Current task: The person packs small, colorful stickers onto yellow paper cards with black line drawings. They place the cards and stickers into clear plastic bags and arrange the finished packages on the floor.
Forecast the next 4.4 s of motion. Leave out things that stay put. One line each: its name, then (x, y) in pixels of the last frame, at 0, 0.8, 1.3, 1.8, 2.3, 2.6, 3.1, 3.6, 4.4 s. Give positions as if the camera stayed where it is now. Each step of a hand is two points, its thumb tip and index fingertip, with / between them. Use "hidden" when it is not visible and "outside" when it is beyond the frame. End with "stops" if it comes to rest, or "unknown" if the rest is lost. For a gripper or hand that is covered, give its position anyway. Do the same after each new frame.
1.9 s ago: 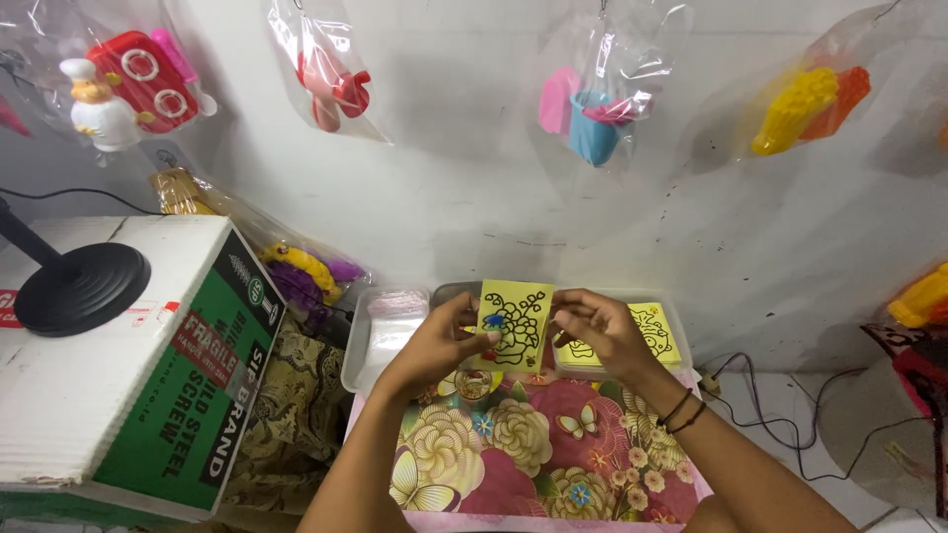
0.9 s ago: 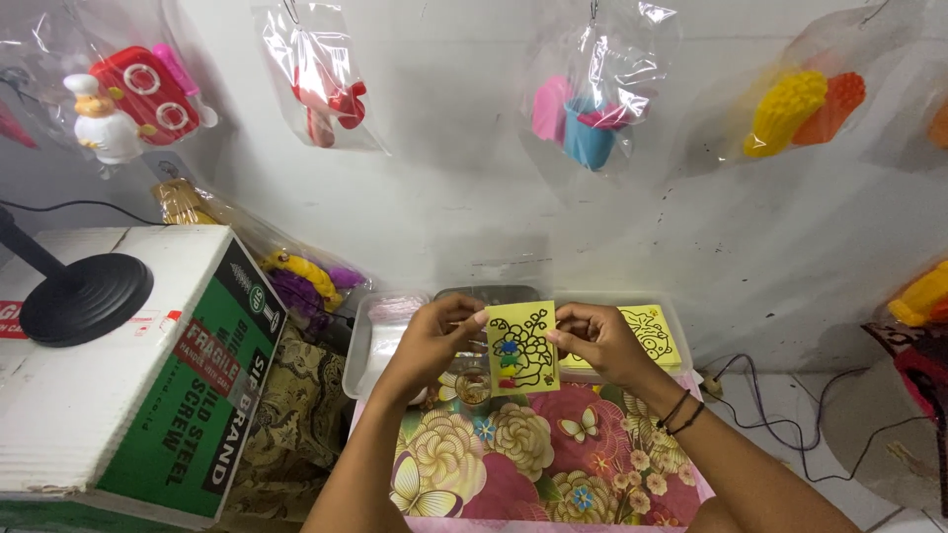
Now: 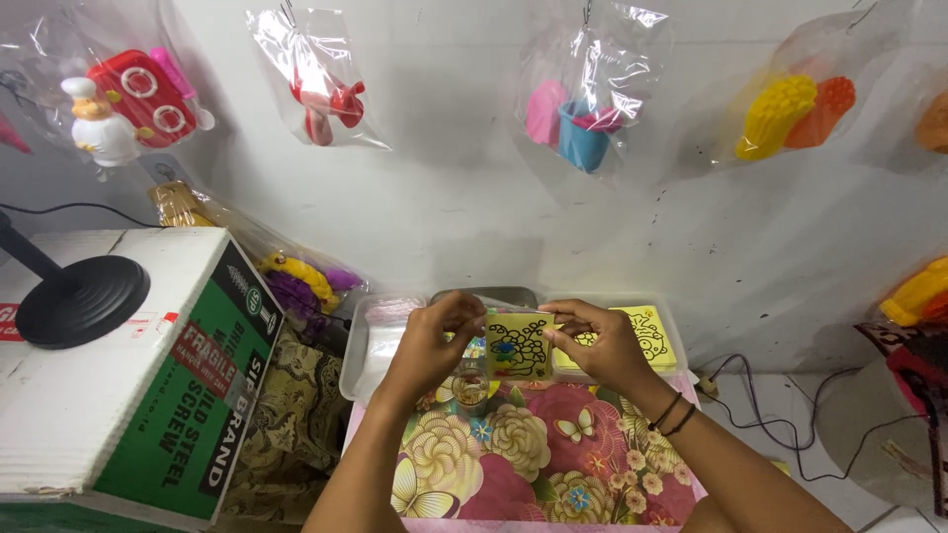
bagged yellow grape card with colorful stickers: (518, 345) (513, 347) (516, 354) (532, 372) (525, 373) (524, 369) (530, 348) (527, 347) (511, 331)
left hand: (480, 323)/(484, 309) (480, 324)/(481, 322) (479, 329)/(482, 328) (498, 343)/(498, 321) (494, 346)/(509, 323) (493, 347)/(502, 328) (481, 327)/(478, 341) (512, 375)/(508, 270) (509, 341)/(481, 262)
right hand: (548, 334)/(543, 306) (554, 324)/(545, 317) (552, 320)/(549, 333) (553, 318)/(556, 339) (543, 330)/(533, 313) (544, 339)/(538, 334) (557, 320)/(554, 314) (556, 319)/(552, 314) (538, 369)/(532, 280)

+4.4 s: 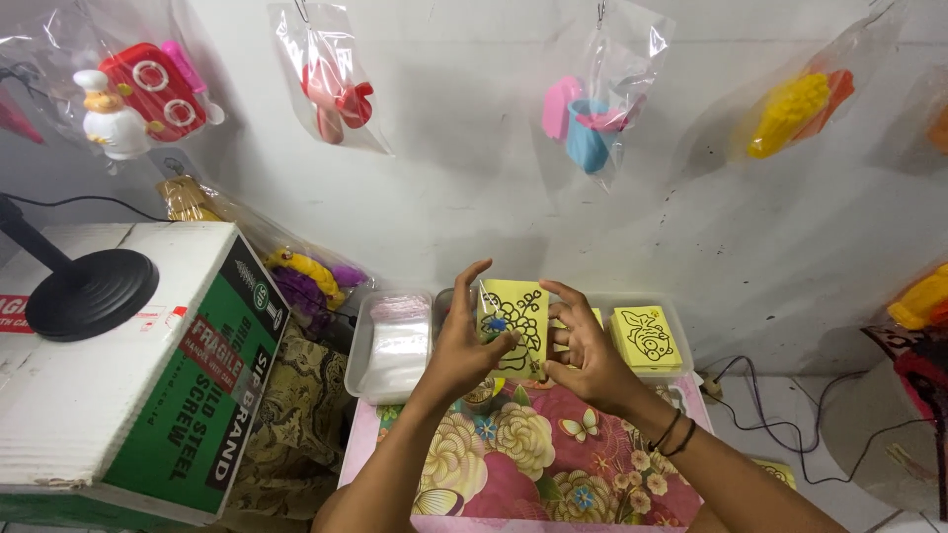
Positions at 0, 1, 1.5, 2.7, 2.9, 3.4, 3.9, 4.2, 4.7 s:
bagged yellow grape card with colorful stickers: (515, 329) (516, 330) (520, 329) (533, 338) (530, 341) (521, 363) (531, 371) (550, 358) (529, 387)
left hand: (513, 339)/(487, 260) (525, 345)/(499, 267) (527, 345)/(502, 266) (501, 314)/(480, 267) (494, 312)/(477, 267) (494, 326)/(489, 274) (493, 333)/(489, 344) (458, 306)/(459, 311) (500, 362)/(497, 376)
right hand: (542, 367)/(537, 279) (535, 369)/(528, 289) (544, 378)/(530, 288) (559, 328)/(565, 271) (556, 331)/(561, 277) (551, 329)/(542, 307) (562, 326)/(560, 342) (579, 317)/(577, 337) (547, 343)/(553, 359)

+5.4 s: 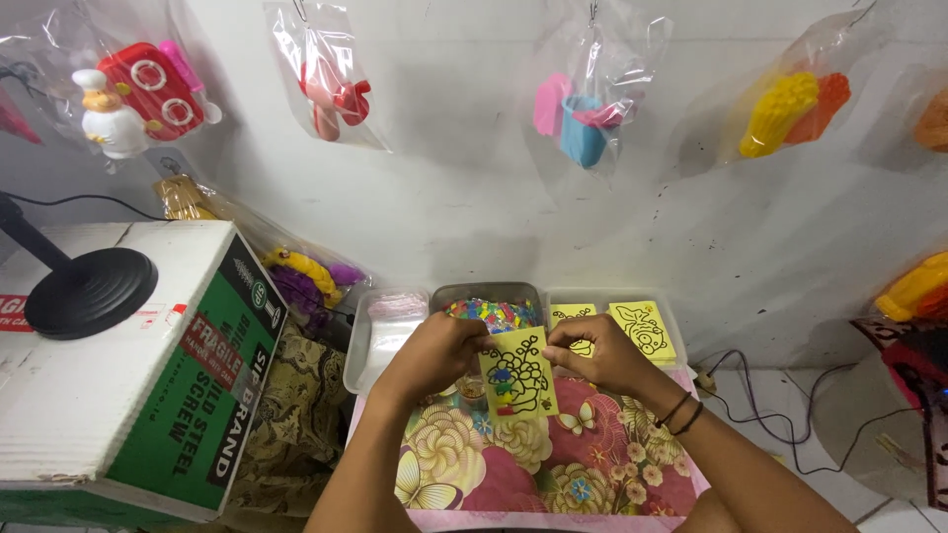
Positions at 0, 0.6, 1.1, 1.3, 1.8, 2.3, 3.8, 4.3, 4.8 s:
bagged yellow grape card with colorful stickers: (518, 373) (523, 363) (567, 334) (598, 319) (742, 328) outside outside outside outside
left hand: (490, 344)/(486, 357) (493, 348)/(492, 345) (494, 348)/(490, 357) (493, 354)/(489, 358) (498, 368)/(497, 363) (470, 358)/(476, 351) unknown
right hand: (548, 351)/(549, 360) (558, 349)/(557, 356) (603, 320)/(602, 332) (628, 308)/(630, 319) (772, 327)/(783, 342) outside outside outside outside

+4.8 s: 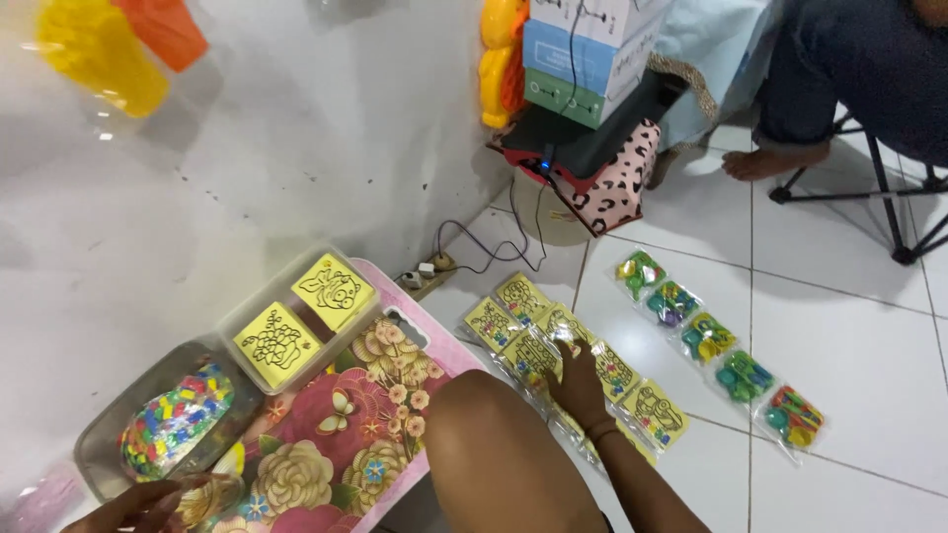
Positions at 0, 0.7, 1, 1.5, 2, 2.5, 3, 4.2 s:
clear plastic bag: hidden hidden hidden (121, 516) (121, 516) outside (107, 461) (127, 445)
left hand: (109, 519)/(123, 504) outside outside (147, 527)/(150, 528) (164, 516)/(166, 529) outside/(28, 526) (98, 525)/(111, 488) (135, 486)/(136, 498)
right hand: (547, 372)/(556, 340) (273, 445)/(258, 434) (340, 431)/(340, 431) (334, 445)/(340, 426) (331, 450)/(340, 425) (290, 464)/(309, 425) (110, 441)/(149, 430) (148, 414)/(161, 406)

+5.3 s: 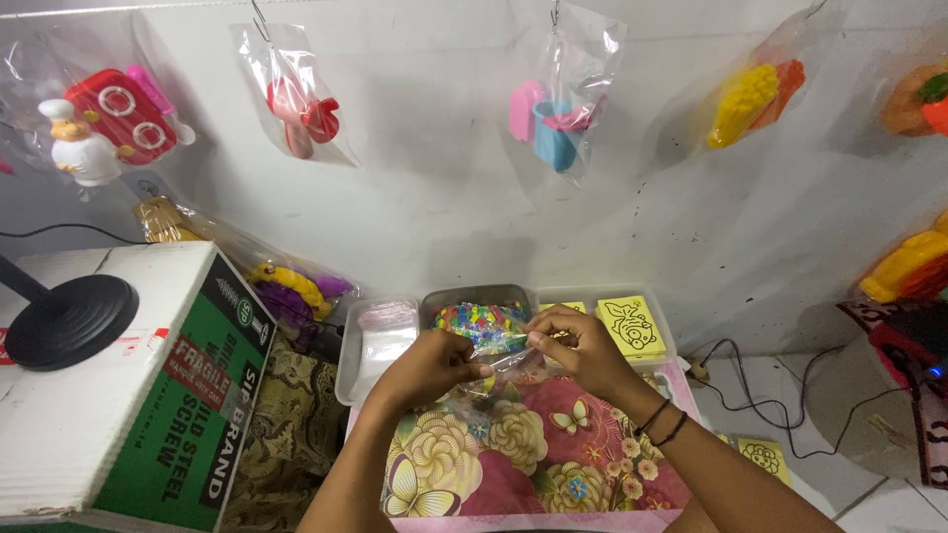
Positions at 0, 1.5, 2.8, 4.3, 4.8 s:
yellow card with fish drawing: (631, 326) (631, 326) (631, 326) (624, 324) (578, 333)
clear plastic bag: (507, 370) (500, 375) (491, 361) (483, 369) (485, 366)
left hand: (484, 376)/(464, 378) (471, 362)/(478, 344) (456, 354)/(468, 351) stops
right hand: (534, 337)/(531, 349) (542, 357)/(508, 329) (614, 343)/(628, 315) (634, 337)/(631, 335) (604, 307)/(590, 309)

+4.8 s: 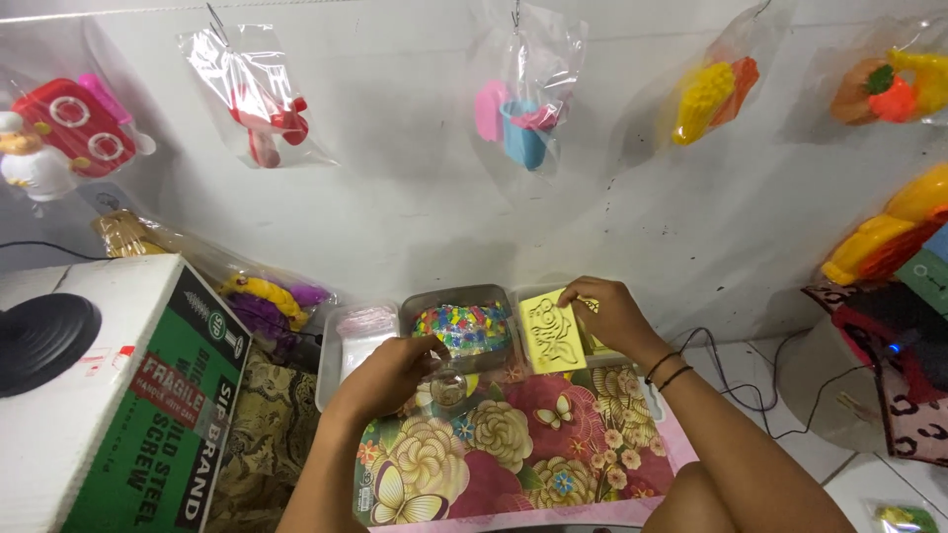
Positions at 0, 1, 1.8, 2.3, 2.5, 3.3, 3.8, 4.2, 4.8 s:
yellow card with fish drawing: (552, 332) (556, 354) (536, 379) (531, 385) (528, 388) (519, 394) (511, 383) (498, 371) (487, 371)
clear plastic bag: (462, 370) (462, 374) (472, 381) (490, 383) (490, 386) (510, 392) (510, 382) (503, 369) (495, 369)
left hand: (433, 362)/(442, 359) (432, 363)/(444, 363) (440, 364)/(452, 362) (447, 368)/(459, 362) (454, 368)/(461, 363) (475, 390)/(475, 375) (469, 383)/(471, 379) (459, 373)/(461, 372) (461, 378)/(466, 364)
right hand: (577, 305)/(564, 307) (549, 329)/(543, 290) (528, 361)/(510, 320) (520, 370)/(500, 326) (521, 368)/(500, 332) (514, 375)/(537, 371) (513, 360)/(520, 357) (525, 360)/(557, 367) (519, 356)/(548, 359)

